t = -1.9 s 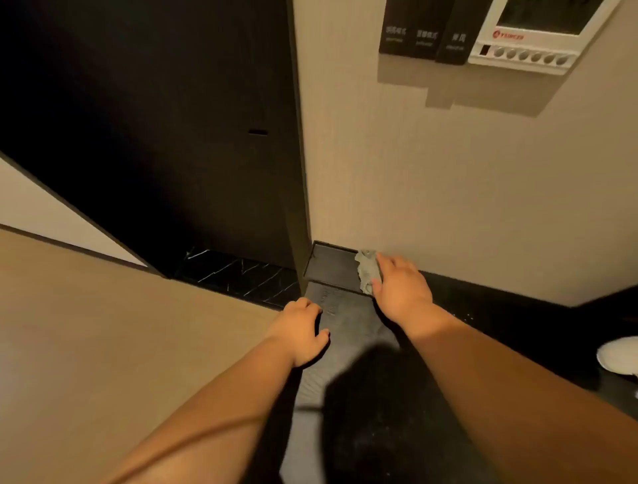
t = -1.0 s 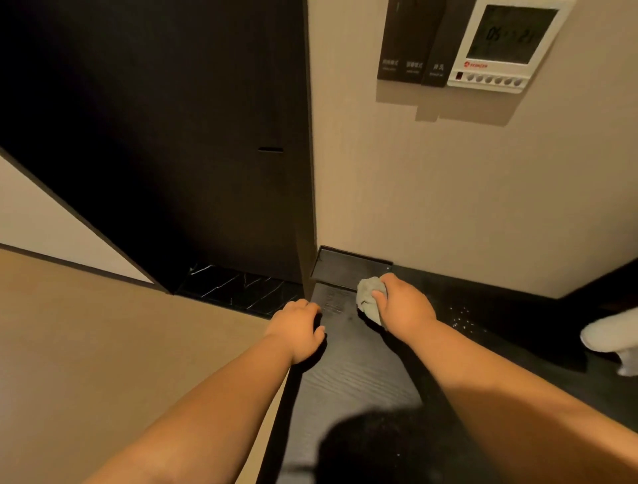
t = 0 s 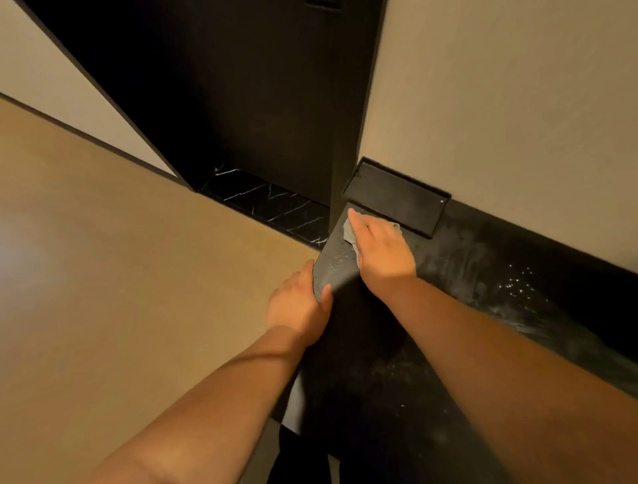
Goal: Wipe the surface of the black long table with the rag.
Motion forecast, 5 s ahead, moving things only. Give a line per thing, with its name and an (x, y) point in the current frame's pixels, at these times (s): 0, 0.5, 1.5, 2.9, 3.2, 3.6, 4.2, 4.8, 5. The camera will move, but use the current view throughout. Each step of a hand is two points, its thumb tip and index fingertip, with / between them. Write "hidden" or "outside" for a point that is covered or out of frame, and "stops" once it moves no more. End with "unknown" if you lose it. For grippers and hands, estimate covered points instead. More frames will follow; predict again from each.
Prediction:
gray cleaning rag: (355, 232) (349, 226) (334, 236) (338, 233) (338, 238) (349, 250) (353, 231) (309, 293) (323, 266)
left hand: (328, 283)/(314, 261) (326, 284)/(314, 269) (326, 283)/(312, 274) (325, 283)/(311, 275) (326, 284)/(311, 276) (326, 284)/(311, 279) (326, 284)/(310, 276) (308, 327)/(298, 315) (286, 354)/(281, 347)
right hand: (363, 249)/(357, 214) (364, 243)/(351, 214) (343, 255)/(338, 230) (341, 243)/(339, 228) (343, 246)/(340, 232) (354, 261)/(353, 249) (354, 240)/(356, 230) (306, 311)/(299, 289) (324, 279)/(322, 261)

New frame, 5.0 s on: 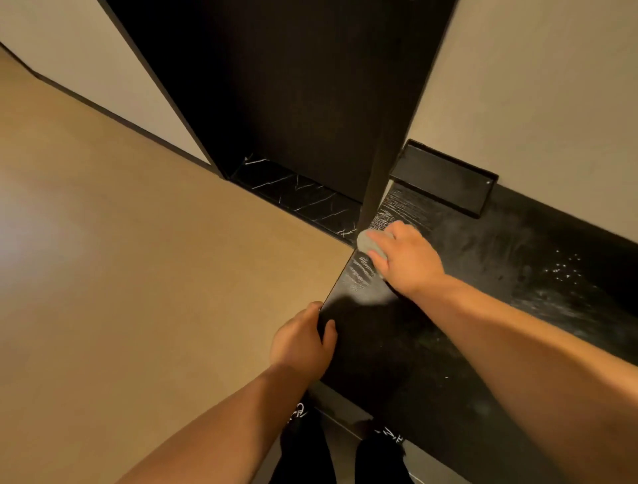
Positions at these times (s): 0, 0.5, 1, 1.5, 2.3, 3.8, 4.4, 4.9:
gray cleaning rag: (370, 242) (376, 243) (382, 259) (385, 261) (347, 285) (335, 360) (354, 355) (375, 341)
left hand: (333, 321)/(326, 316) (334, 319)/(325, 313) (333, 317)/(322, 306) (332, 317)/(321, 310) (287, 324)/(279, 329) (316, 324)/(311, 327) (333, 313)/(322, 304) (332, 315)/(321, 302)
right hand: (370, 254)/(368, 237) (377, 252)/(375, 241) (383, 269)/(384, 257) (382, 270)/(386, 261) (347, 300)/(346, 286) (332, 370)/(335, 350) (351, 368)/(353, 355) (369, 352)/(373, 330)

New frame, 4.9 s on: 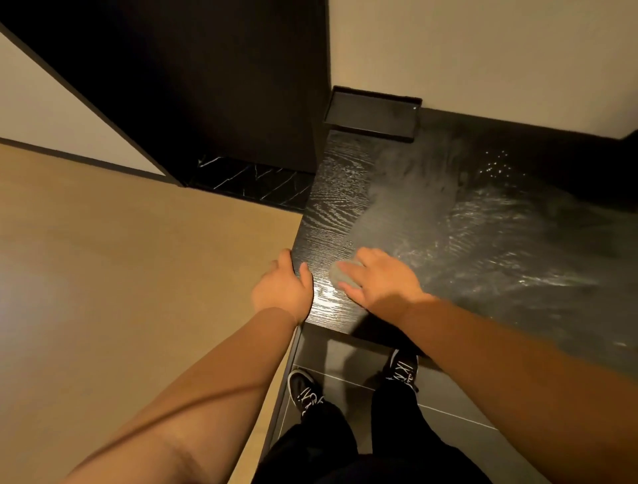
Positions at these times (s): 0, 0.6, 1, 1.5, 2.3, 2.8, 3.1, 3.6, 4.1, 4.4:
gray cleaning rag: (344, 273) (377, 288) (403, 300) (407, 317) (397, 288) (403, 265) (356, 292) (365, 268) (391, 245) (357, 266)
right hand: (340, 283)/(341, 265) (372, 296)/(382, 284) (405, 302)/(411, 294) (419, 321)/(414, 317) (401, 296)/(401, 295) (401, 270)/(407, 264) (352, 298)/(357, 285) (362, 274)/(372, 269) (387, 249)/(396, 241) (353, 274)/(359, 261)

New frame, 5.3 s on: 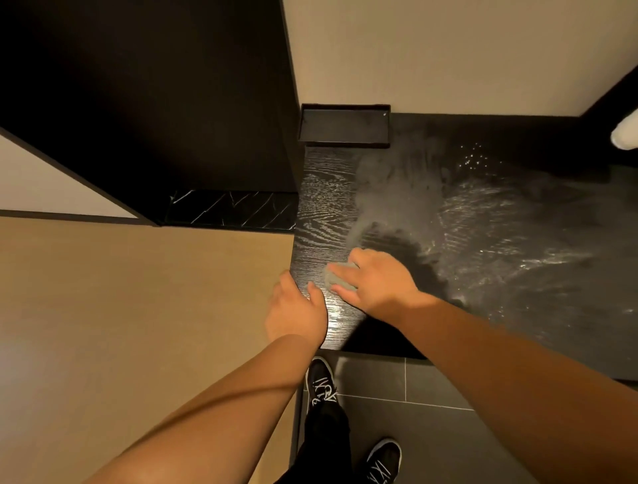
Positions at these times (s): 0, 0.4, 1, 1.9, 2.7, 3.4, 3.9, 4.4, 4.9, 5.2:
gray cleaning rag: (343, 276) (367, 243) (369, 215) (373, 199) (360, 218) (358, 212) (365, 197) (362, 176) (347, 167) (382, 168)
left hand: (308, 284)/(294, 277) (326, 251)/(307, 219) (330, 223)/(325, 191) (332, 220)/(326, 190) (331, 224)/(326, 191) (331, 224)/(325, 194) (332, 223)/(325, 193) (332, 223)/(326, 194) (332, 222)/(323, 191) (333, 221)/(322, 189)
right hand: (336, 287)/(335, 270) (372, 262)/(358, 238) (358, 229)/(370, 205) (370, 223)/(367, 203) (365, 210)/(361, 190) (356, 233)/(359, 203) (355, 223)/(358, 190) (347, 195)/(353, 171) (337, 182)/(338, 161) (370, 179)/(379, 159)

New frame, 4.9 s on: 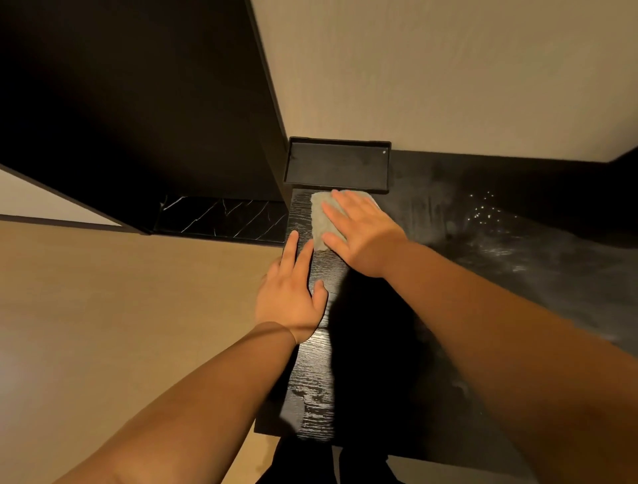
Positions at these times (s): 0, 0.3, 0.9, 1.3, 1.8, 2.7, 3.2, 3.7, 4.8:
gray cleaning rag: (338, 217) (379, 219) (379, 247) (401, 219) (406, 215) (420, 171) (420, 171) (421, 171) (416, 212)
left hand: (320, 283)/(311, 243) (320, 282)/(310, 241) (319, 281)/(310, 241) (318, 280)/(308, 242) (360, 235)/(349, 202) (363, 232)/(350, 200) (364, 231)/(351, 199) (362, 232)/(347, 188) (364, 231)/(347, 187)
right hand: (326, 237)/(330, 206) (364, 234)/(376, 205) (355, 271)/(372, 235) (383, 238)/(397, 205) (385, 232)/(398, 205) (400, 182)/(405, 163) (397, 181)/(403, 163) (385, 178)/(395, 163) (383, 238)/(395, 210)

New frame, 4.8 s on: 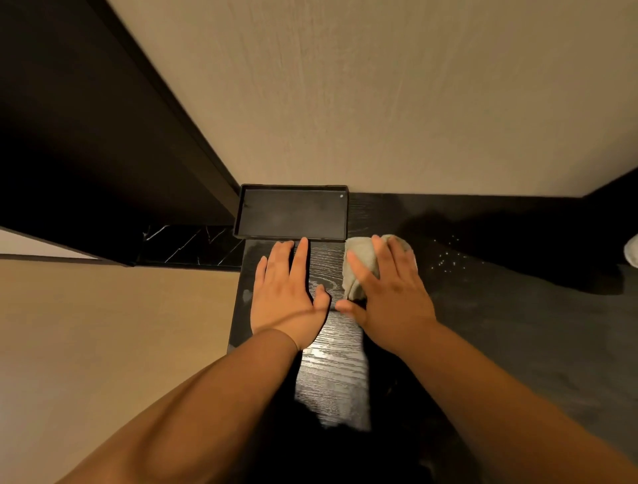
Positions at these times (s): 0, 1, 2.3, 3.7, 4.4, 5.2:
gray cleaning rag: (374, 263) (372, 253) (386, 258) (445, 219) (419, 256) (423, 287)
right hand: (337, 297)/(355, 258) (340, 276)/(351, 240) (369, 280)/(372, 251) (419, 227)/(431, 198) (384, 289)/(395, 255) (382, 315)/(398, 279)

